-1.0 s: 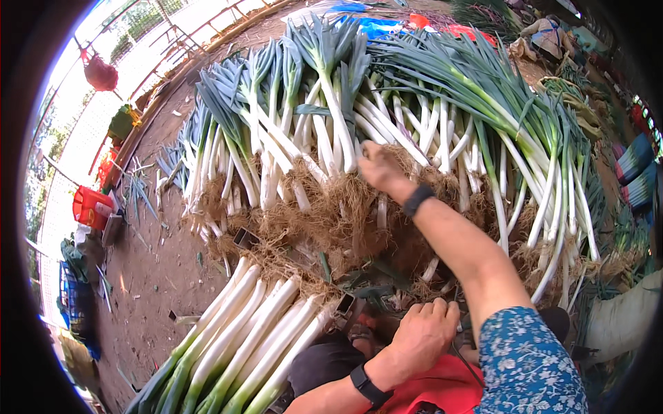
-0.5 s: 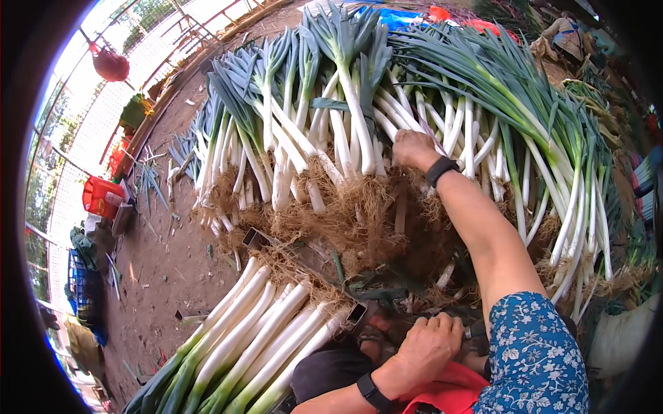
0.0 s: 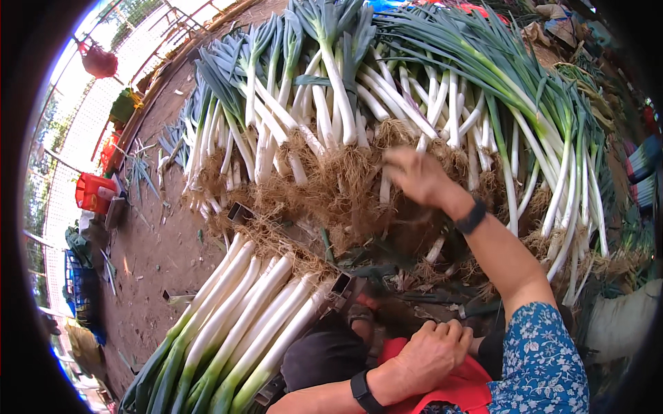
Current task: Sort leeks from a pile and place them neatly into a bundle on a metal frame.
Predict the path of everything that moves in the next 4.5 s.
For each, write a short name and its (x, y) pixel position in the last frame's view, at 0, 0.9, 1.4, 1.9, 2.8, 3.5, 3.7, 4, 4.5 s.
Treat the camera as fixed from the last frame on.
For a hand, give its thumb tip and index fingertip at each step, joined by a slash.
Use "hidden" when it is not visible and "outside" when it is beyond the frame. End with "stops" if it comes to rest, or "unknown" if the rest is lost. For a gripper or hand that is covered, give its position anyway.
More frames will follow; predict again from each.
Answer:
long leek with thick white stalk: hidden (396, 142) (398, 144) (481, 300) (180, 394) (254, 368) (249, 373) stops
leek with fanned blue-green leaves: (329, 60) (329, 60) (329, 60) (329, 60) (329, 60) (329, 60) (329, 60) (331, 82) (317, 130)
left hand: (451, 352)/(460, 330) (419, 301)/(424, 289) (427, 280)/(416, 267) (473, 261)/(483, 259) outside (252, 399)/(233, 389) (251, 400)/(232, 396) (254, 401)/(231, 396) (257, 401)/(229, 393)
right hand: (385, 174)/(387, 159) (453, 246)/(452, 244) (420, 206)/(423, 207) (509, 409)/(510, 400) (296, 361)/(261, 350) (312, 314)/(292, 310) (298, 328)/(281, 321) (337, 188)/(347, 158) (315, 210)/(309, 219)

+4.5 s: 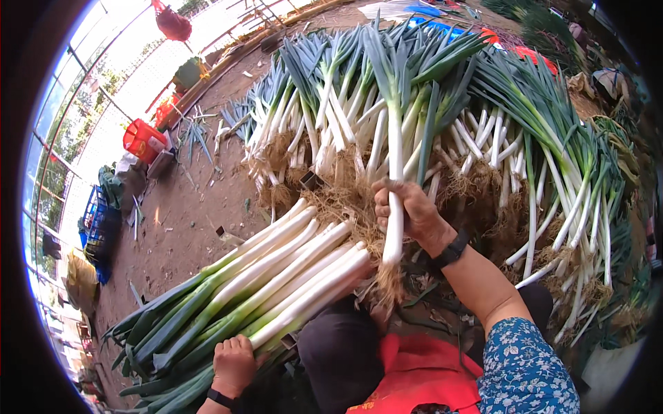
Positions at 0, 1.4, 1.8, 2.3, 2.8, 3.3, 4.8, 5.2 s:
leek with fanned blue-green leaves: (395, 126) (250, 314) (246, 314) (253, 312) (261, 314) (255, 316) stops
slender leek with dark green leaves: (408, 86) (408, 86) (408, 86) (408, 86) (408, 86) (408, 86) (270, 167) (253, 303)
left hand: (266, 358)/(241, 342) (249, 327)/(228, 306) (235, 334)/(220, 315) (251, 333)/(237, 317) (268, 347)/(248, 318) (267, 337)/(260, 300) (290, 330)/(273, 300) (292, 332)/(272, 300)
right hand: (385, 183)/(376, 190) (294, 294)/(287, 280) (302, 281)/(301, 271) (309, 276)/(308, 267) (321, 281)/(314, 273) (362, 231)/(356, 215) (320, 291)/(314, 261) (298, 283)/(287, 269)

